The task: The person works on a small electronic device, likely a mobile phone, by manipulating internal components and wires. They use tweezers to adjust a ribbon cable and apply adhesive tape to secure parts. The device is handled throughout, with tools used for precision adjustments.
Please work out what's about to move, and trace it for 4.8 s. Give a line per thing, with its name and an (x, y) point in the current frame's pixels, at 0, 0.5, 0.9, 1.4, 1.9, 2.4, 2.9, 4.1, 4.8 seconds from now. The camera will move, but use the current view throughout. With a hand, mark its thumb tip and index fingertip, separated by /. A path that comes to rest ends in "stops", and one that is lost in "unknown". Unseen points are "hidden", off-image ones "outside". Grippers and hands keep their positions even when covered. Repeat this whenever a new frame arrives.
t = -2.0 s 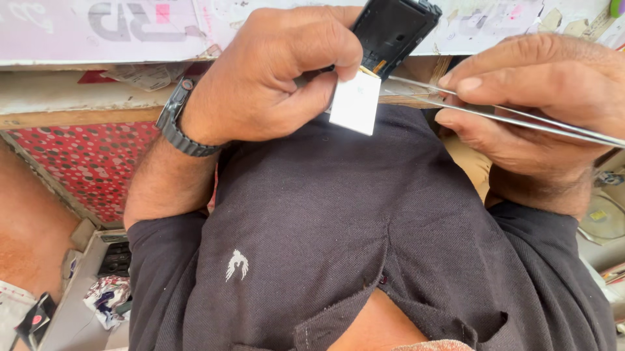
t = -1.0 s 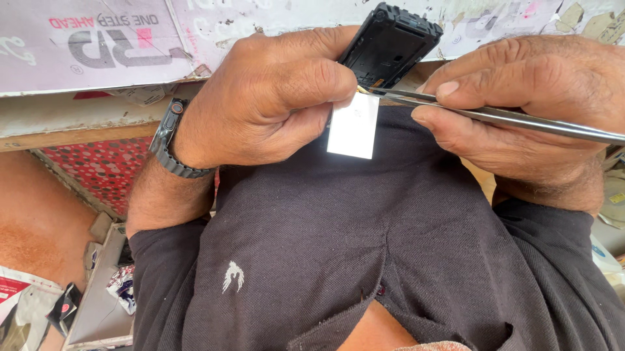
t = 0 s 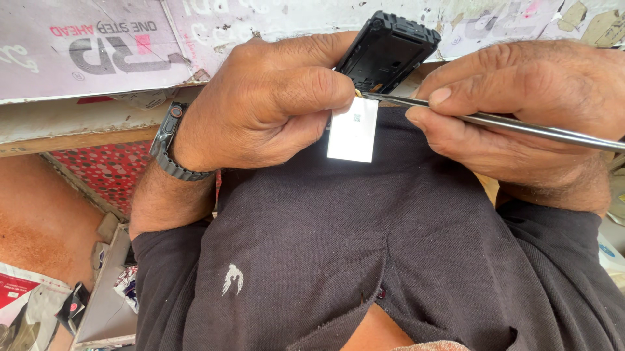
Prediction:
black phone body with attached silver battery: (374, 72) (385, 61) (363, 52) (355, 46) (362, 40) (385, 20) (409, 13) (422, 27) (420, 27)
metal tweezers: (500, 123) (521, 137) (452, 159) (451, 149) (465, 139) (489, 118) (568, 89) (561, 104) (558, 101)
small yellow wire: (358, 93) (371, 80) (354, 67) (346, 65) (354, 64) (374, 49) (395, 42) (406, 59) (404, 56)
left hand: (327, 99)/(337, 102) (328, 81)/(345, 87) (318, 73)/(324, 79) (312, 70)/(318, 79) (313, 67)/(321, 74) (331, 56)/(340, 57) (345, 50)/(365, 47) (365, 72)/(383, 66) (357, 67)/(377, 65)
right hand: (430, 117)/(440, 102) (454, 127)/(472, 104) (404, 141)/(439, 135) (390, 127)/(429, 119) (398, 111)/(442, 102) (425, 107)/(473, 89) (464, 90)/(515, 60) (463, 96)/(505, 72) (465, 91)/(498, 70)

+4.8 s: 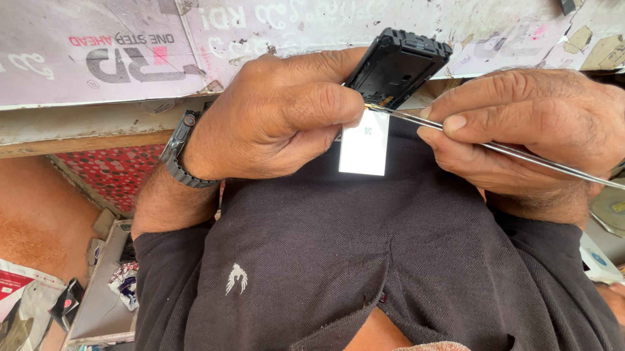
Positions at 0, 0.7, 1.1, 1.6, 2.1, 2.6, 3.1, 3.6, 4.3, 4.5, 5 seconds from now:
black phone body with attached silver battery: (385, 86) (388, 84) (382, 92) (385, 98) (385, 98) (380, 95) (377, 88) (374, 83) (376, 79) (375, 78) (372, 72)
metal tweezers: (503, 148) (507, 130) (500, 135) (500, 134) (496, 135) (498, 130) (499, 126) (500, 102) (529, 149) (527, 152) (564, 142)
small yellow wire: (374, 106) (379, 107) (374, 114) (376, 117) (374, 120) (370, 116) (368, 111) (365, 109) (366, 103) (367, 103) (366, 97)
left hand: (334, 114)/(348, 118) (343, 114)/(361, 106) (337, 115)/(357, 113) (338, 119)/(357, 119) (335, 117)/(354, 119) (340, 118)/(353, 115) (333, 114)/(350, 112) (324, 105)/(345, 107) (325, 104)/(344, 104) (324, 100)/(344, 102) (330, 91)/(351, 90)
right hand: (430, 132)/(453, 120) (437, 132)/(440, 145) (442, 117)/(434, 130) (437, 132)/(443, 130) (423, 135)/(443, 126) (425, 127)/(436, 116) (419, 127)/(440, 113) (466, 138)/(474, 103) (500, 147)/(510, 121) (508, 149)/(510, 126) (499, 135)/(487, 108)

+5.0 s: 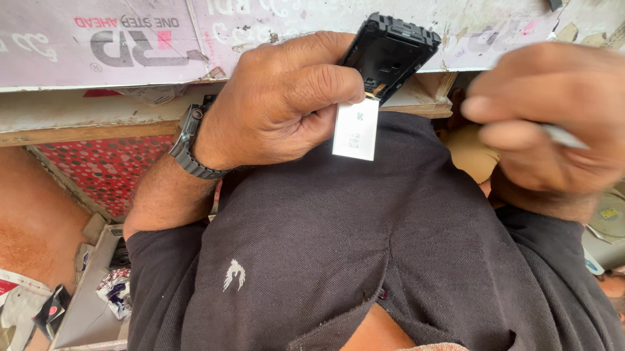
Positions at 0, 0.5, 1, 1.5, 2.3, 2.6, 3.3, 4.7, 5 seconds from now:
black phone body with attached silver battery: (377, 72) (380, 56) (368, 43) (369, 33) outside outside outside (363, 98) (363, 98)
metal tweezers: (559, 135) (528, 134) (428, 114) (412, 107) (385, 27) (460, 3) (481, 14) (525, 78) (584, 81)
small yellow wire: (371, 96) (362, 80) (357, 69) (356, 60) outside outside hidden (436, 62) (477, 52)
left hand: (336, 91)/(358, 89) (339, 79)/(347, 58) (345, 83)/(332, 26) (346, 79)/(328, 18) (329, 24)/outside (320, 9)/outside outside (434, 72)/(444, 71) (467, 62)/(480, 50)
right hand: (498, 129)/(485, 105) (443, 109)/(459, 92) (383, 86)/(393, 69) (381, 64)/(390, 59) (379, 15)/(403, 6) outside (423, 11)/(422, 8) (429, 61)/(440, 48) (482, 74)/(487, 41)

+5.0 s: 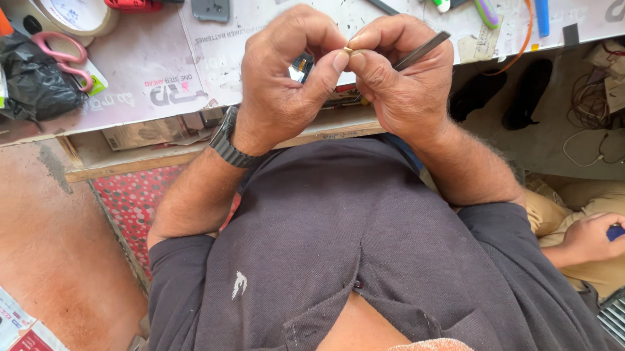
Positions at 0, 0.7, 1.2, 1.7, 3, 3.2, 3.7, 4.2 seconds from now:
metal tweezers: (416, 55) (418, 68) (403, 76) (400, 87) (389, 88) (389, 90) (378, 101) (379, 98)
small yellow wire: (348, 50) (348, 61) (342, 71) (346, 64) (339, 70) (341, 71) (342, 69) (339, 74)
left hand: (340, 52)/(335, 42) (336, 66)/(336, 61) (330, 71)/(331, 69) (338, 59)/(346, 63) (325, 70)/(333, 74) (329, 70)/(336, 74) (333, 69)/(340, 72) (332, 73)/(339, 78)
right hand: (360, 61)/(363, 50) (349, 66)/(355, 56) (347, 76)/(350, 70) (349, 65)/(362, 69) (338, 83)/(349, 84) (340, 79)/(351, 81) (343, 74)/(356, 77) (339, 81)/(355, 85)

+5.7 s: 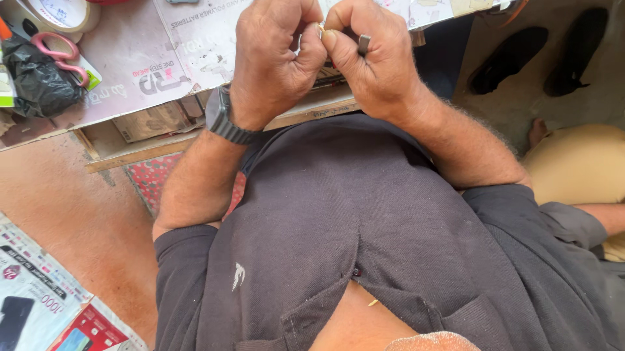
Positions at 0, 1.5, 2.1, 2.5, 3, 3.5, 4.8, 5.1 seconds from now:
black phone body with attached silver battery: hidden (273, 37) (273, 37) (275, 22) stops
metal tweezers: (362, 45) (367, 45) (292, 26) (289, 28) (287, 26) (275, 23) (280, 20) (284, 17)
small yellow wire: (321, 29) (316, 35) (260, 20) (258, 24) (255, 23) (246, 16) (243, 15) (249, 17)
left hand: (312, 26)/(309, 26) (281, 32)/(289, 24) (261, 79)/(223, 20) (254, 82)/(233, 14) (255, 82)/(235, 16) (258, 72)/(236, 14) (258, 68)/(220, 7) (258, 72)/(221, 11)
right hand: (323, 34)/(334, 38) (324, 38)/(332, 38) (279, 19)/(275, 13) (275, 25)/(273, 19) (274, 22)/(270, 16) (261, 14)/(261, 10) (260, 18)/(250, 8) (265, 19)/(259, 12)

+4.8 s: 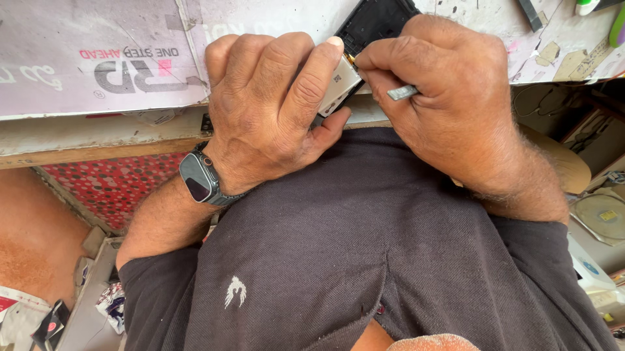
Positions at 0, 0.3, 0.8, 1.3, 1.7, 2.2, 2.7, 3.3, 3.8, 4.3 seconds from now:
black phone body with attached silver battery: (353, 47) (353, 46) (354, 46) (353, 45) (353, 44) (353, 39) (349, 40) (344, 36) stops
metal tweezers: (406, 92) (405, 82) (399, 78) (389, 85) (381, 89) (383, 91) (379, 85) (373, 78) (376, 94) (379, 91)
small yellow wire: (351, 59) (353, 58) (354, 58) (353, 57) (353, 57) (352, 54) (350, 53) (340, 48) stops
left hand: (332, 104)/(330, 45) (327, 106)/(328, 49) (327, 107)/(339, 53) (335, 102)/(339, 49) (335, 101)/(336, 49) (334, 102)/(331, 44) (328, 107)/(326, 43) (323, 105)/(319, 38) stops
right hand: (368, 65)/(370, 62) (371, 65)/(374, 64) (369, 56)/(378, 62) (389, 61)/(376, 61) (392, 63)/(375, 61) (396, 68)/(373, 60) (401, 63)/(370, 60) (393, 58)/(362, 54) (385, 67)/(359, 58) (383, 67)/(359, 56)

